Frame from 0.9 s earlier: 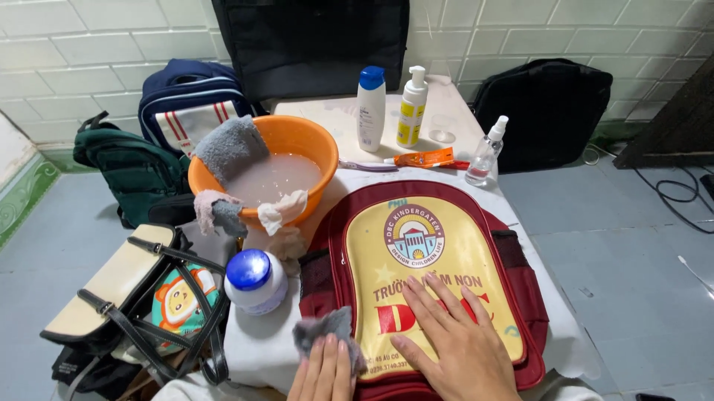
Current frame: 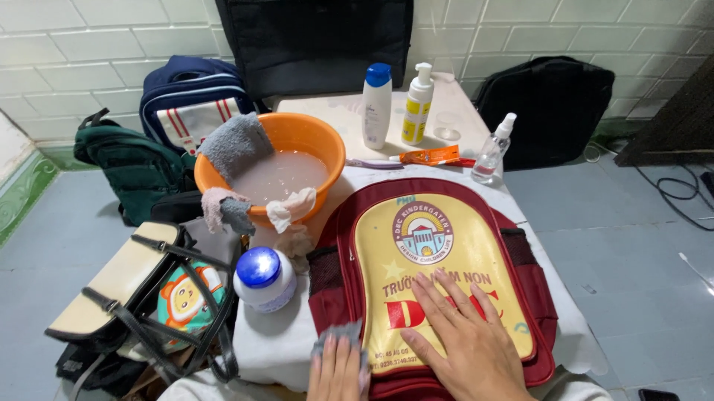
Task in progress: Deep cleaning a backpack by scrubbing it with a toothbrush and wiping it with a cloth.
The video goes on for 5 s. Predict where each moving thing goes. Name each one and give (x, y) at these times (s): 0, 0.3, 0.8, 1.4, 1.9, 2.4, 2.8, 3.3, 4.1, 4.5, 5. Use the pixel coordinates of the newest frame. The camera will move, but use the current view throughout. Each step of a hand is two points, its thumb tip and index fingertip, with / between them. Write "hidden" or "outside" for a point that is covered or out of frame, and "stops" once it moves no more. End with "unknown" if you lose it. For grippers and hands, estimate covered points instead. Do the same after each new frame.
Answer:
small grey and pink cloth: (339, 344) (335, 274) (378, 210) (323, 221) (343, 270) (346, 295) (345, 246) (344, 313) (491, 218) (342, 257) (340, 214)
left hand: (369, 368)/(355, 346) (356, 279)/(345, 255) (382, 233)/(375, 213) (333, 248)/(329, 218) (383, 304)/(356, 275) (398, 340)/(364, 304) (398, 284)/(350, 246) (375, 340)/(364, 324) (400, 358)/(347, 317) (407, 359)/(362, 327) (366, 336)/(360, 324)
right hand: (404, 332)/(417, 287) (405, 333)/(416, 285) (408, 333)/(422, 283) (406, 333)/(420, 285) (407, 336)/(417, 289) (405, 335)/(418, 288) (406, 337)/(418, 286) (402, 337)/(415, 289) (492, 214)/(496, 205) (347, 288)/(328, 270) (325, 245)/(329, 240)

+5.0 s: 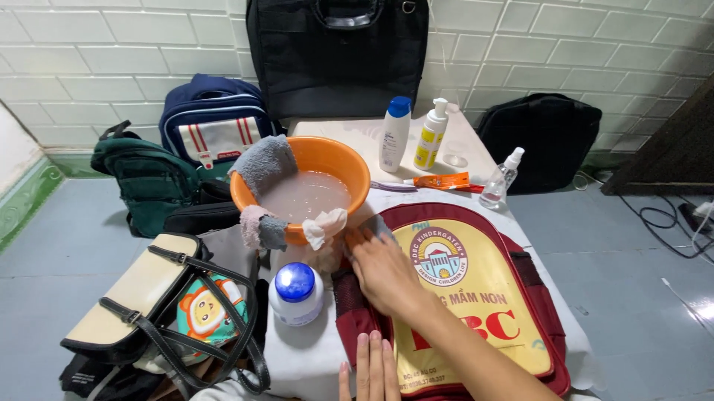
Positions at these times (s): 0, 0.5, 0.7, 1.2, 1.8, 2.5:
small grey and pink cloth: (368, 234) (370, 264) (392, 209) (390, 291) (460, 262) (672, 384)
left hand: (389, 354)/(384, 342) (391, 354)/(385, 347) (386, 353)/(387, 343) (388, 353)/(385, 344) (395, 360)/(408, 347) (504, 382)/(501, 345)
right hand: (354, 263)/(356, 258) (372, 290)/(361, 262) (388, 231)/(387, 206) (400, 320)/(380, 294) (464, 298)/(452, 267) outside/(688, 357)

